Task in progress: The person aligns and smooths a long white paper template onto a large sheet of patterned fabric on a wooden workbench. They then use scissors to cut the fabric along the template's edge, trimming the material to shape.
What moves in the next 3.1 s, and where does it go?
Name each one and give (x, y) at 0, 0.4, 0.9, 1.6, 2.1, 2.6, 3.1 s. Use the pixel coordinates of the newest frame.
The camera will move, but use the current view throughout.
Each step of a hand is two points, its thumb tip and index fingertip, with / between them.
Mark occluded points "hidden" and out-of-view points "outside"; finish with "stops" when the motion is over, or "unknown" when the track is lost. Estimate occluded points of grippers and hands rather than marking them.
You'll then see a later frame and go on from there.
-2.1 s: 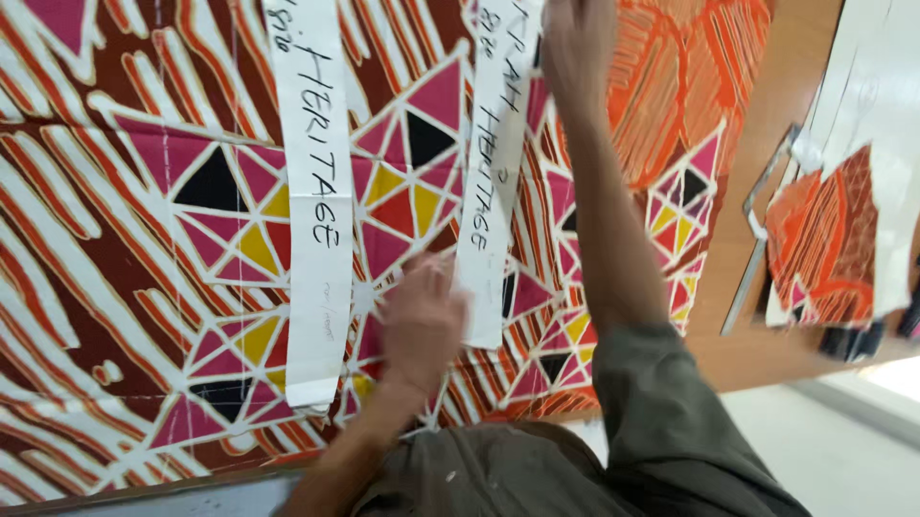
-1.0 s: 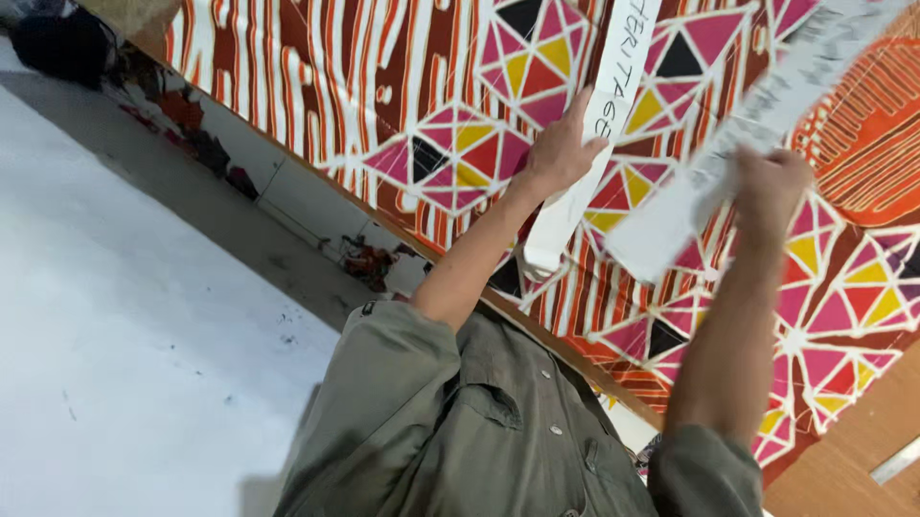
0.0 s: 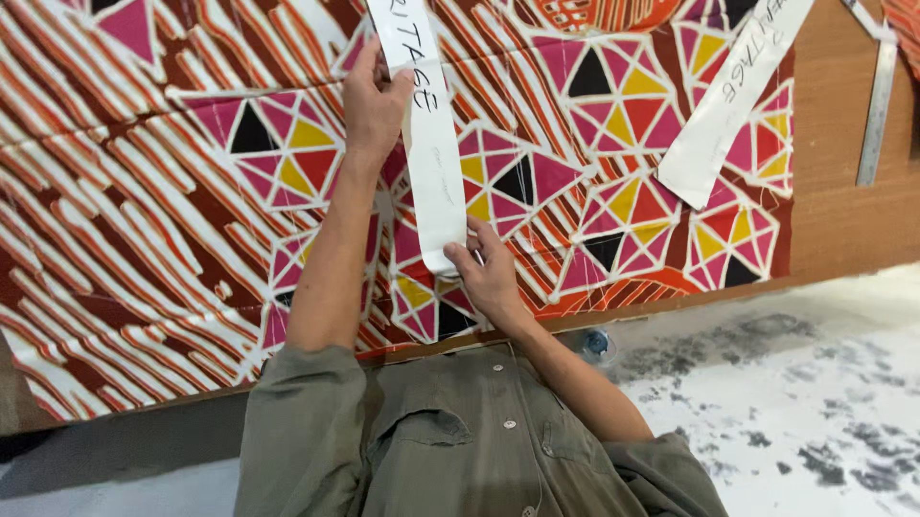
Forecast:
long white paper template marked HERITAGE: (417, 72) (419, 98) (422, 111) (412, 73) (415, 69) (421, 111) (418, 85)
left hand: (407, 68)/(395, 27) (409, 104)/(391, 57) (410, 134)/(395, 88) (426, 127)/(403, 61) (428, 130)/(404, 62) (420, 142)/(401, 69) (428, 133)/(404, 63)
right hand: (448, 246)/(457, 215) (439, 262)/(455, 226) (441, 274)/(460, 237) (443, 272)/(459, 233) (444, 273)/(449, 247) (447, 285)/(447, 263) (448, 278)/(448, 257)

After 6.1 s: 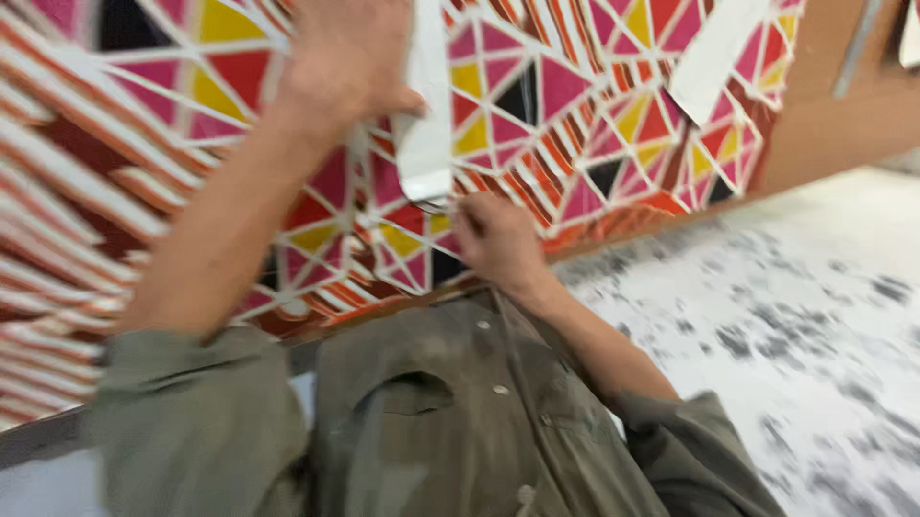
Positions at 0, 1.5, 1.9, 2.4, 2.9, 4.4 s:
long white paper template marked HERITAGE: hidden outside outside outside outside (436, 80)
round white tailor's chalk: hidden outside (404, 43) (449, 98) (486, 144) hidden
right hand: (462, 201)/(467, 202) outside (394, 47)/(401, 33) (411, 175)/(415, 164) (504, 131)/(491, 121) (429, 176)/(426, 153)

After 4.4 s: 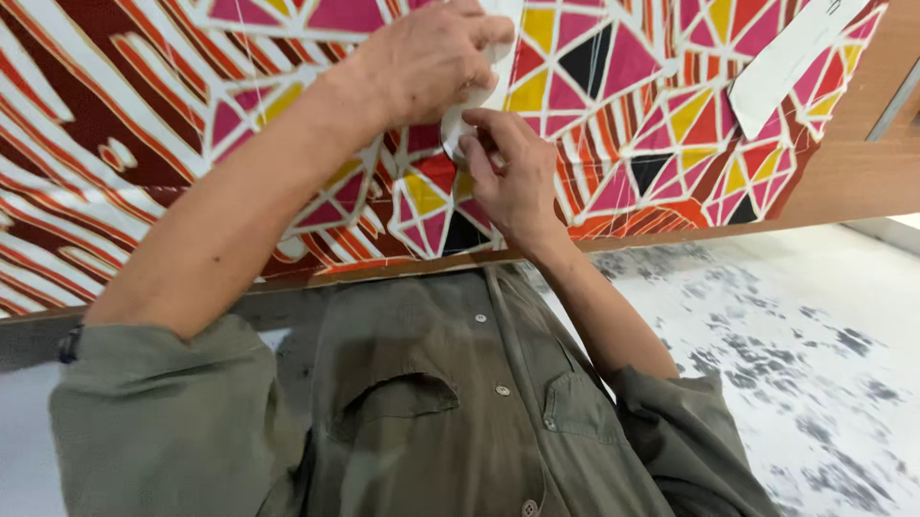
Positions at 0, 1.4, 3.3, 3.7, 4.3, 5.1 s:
long white paper template marked HERITAGE: (496, 36) outside outside outside outside outside
left hand: (459, 94)/(477, 87) outside outside outside outside outside
right hand: (467, 140)/(471, 113) outside unknown

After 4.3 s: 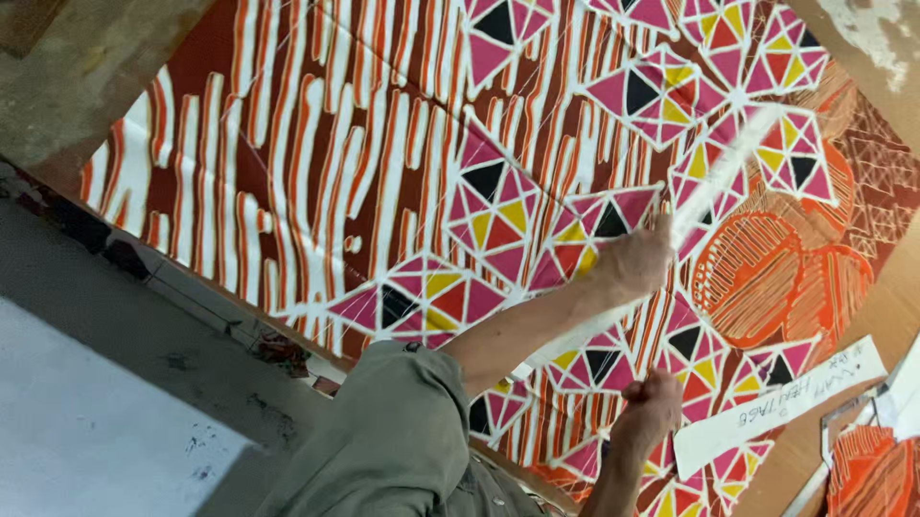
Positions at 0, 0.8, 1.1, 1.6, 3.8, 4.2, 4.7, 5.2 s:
long white paper template marked HERITAGE: (668, 247) (359, 153) (180, 22) (210, 20) (212, 293) (429, 315) (420, 310) (450, 276)
large patterned fabric sheet: (539, 215) (539, 215) (539, 215) (505, 202) (601, 278) stops
round white tailor's chalk: hidden (582, 374) (529, 299) (366, 14) hidden hidden hidden hidden
left hand: (666, 245)/(655, 222) (380, 158)/(341, 105) (191, 24)/outside (342, 10)/outside (292, 238)/(288, 217) (433, 309)/(435, 302) (418, 305)/(423, 296) (423, 292)/(428, 285)
right hand: (657, 377)/(651, 375) (574, 374)/(575, 361) (515, 284)/(523, 274) (375, 7)/(381, 10) (669, 467)/(679, 471) (554, 484)/(558, 477) (542, 463)/(545, 456) outside

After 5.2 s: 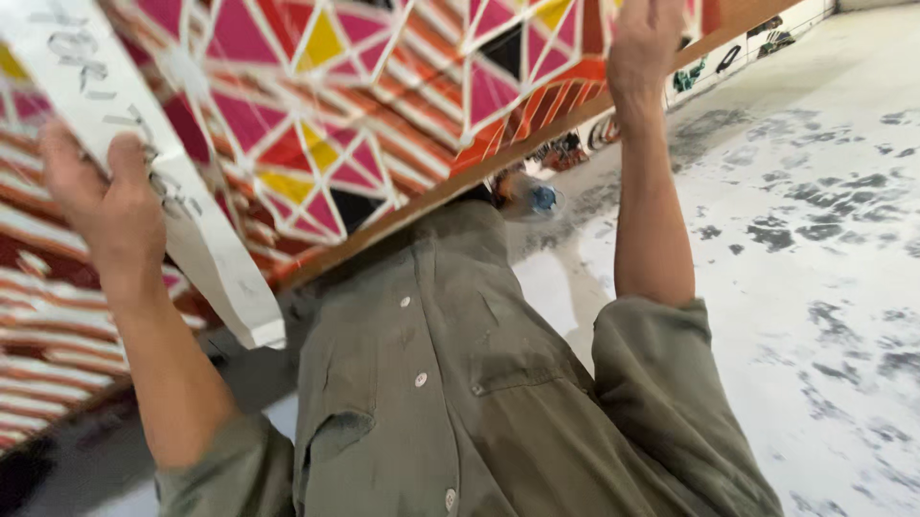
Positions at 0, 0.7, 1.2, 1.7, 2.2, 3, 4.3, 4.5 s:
long white paper template marked HERITAGE: (108, 101) outside outside outside hidden hidden hidden hidden
large patterned fabric sheet: (287, 108) (287, 108) (287, 108) (287, 108) (287, 108) (287, 108) (320, 104) (345, 114)
black-handled scissors: hidden hidden hidden hidden hidden outside (586, 108) (574, 200)
left hand: (119, 152)/(111, 140) outside outside outside (374, 11)/outside outside (411, 188)/(401, 174) (482, 163)/(471, 143)
right hand: outside/(629, 4) outside outside outside outside outside (588, 213)/(580, 180) (597, 264)/(591, 240)

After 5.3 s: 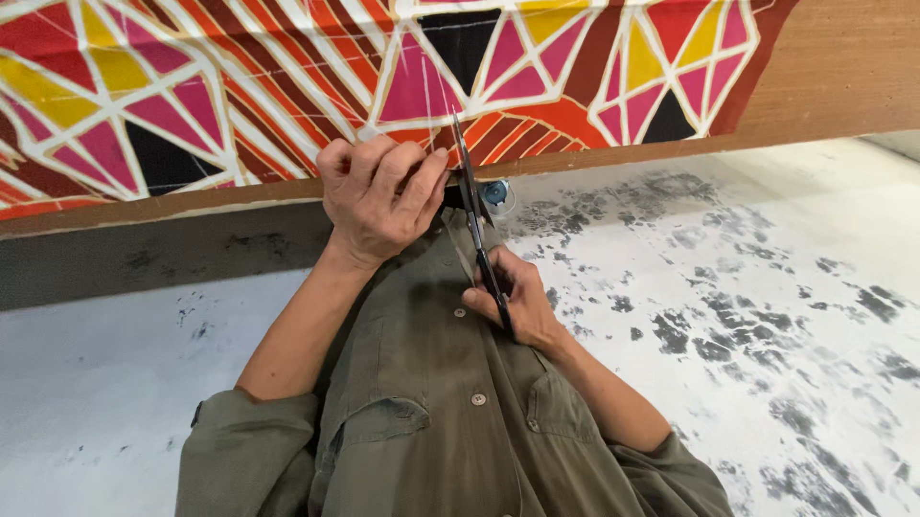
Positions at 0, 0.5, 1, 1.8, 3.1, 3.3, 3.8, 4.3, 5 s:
large patterned fabric sheet: (359, 79) (348, 56) (345, 29) outside outside outside outside outside outside
black-handled scissors: (477, 233) (485, 213) (497, 186) (573, 132) (557, 96) (555, 94) (544, 89) (532, 89) (512, 91)
left hand: (449, 165)/(442, 152) (445, 166)/(446, 161) (454, 165)/(450, 162) (428, 125)/(440, 124) (396, 112)/(402, 105) (391, 105)/(404, 105) (374, 104)/(383, 106) (371, 104)/(382, 106) (343, 104)/(357, 108)
right hand: (468, 296)/(487, 286) (475, 277)/(496, 276) (494, 258)/(514, 257) (641, 185)/(659, 155) (617, 138)/(643, 110) (616, 140)/(642, 112) (607, 135)/(631, 107) (592, 133)/(615, 105) (578, 134)/(601, 106)

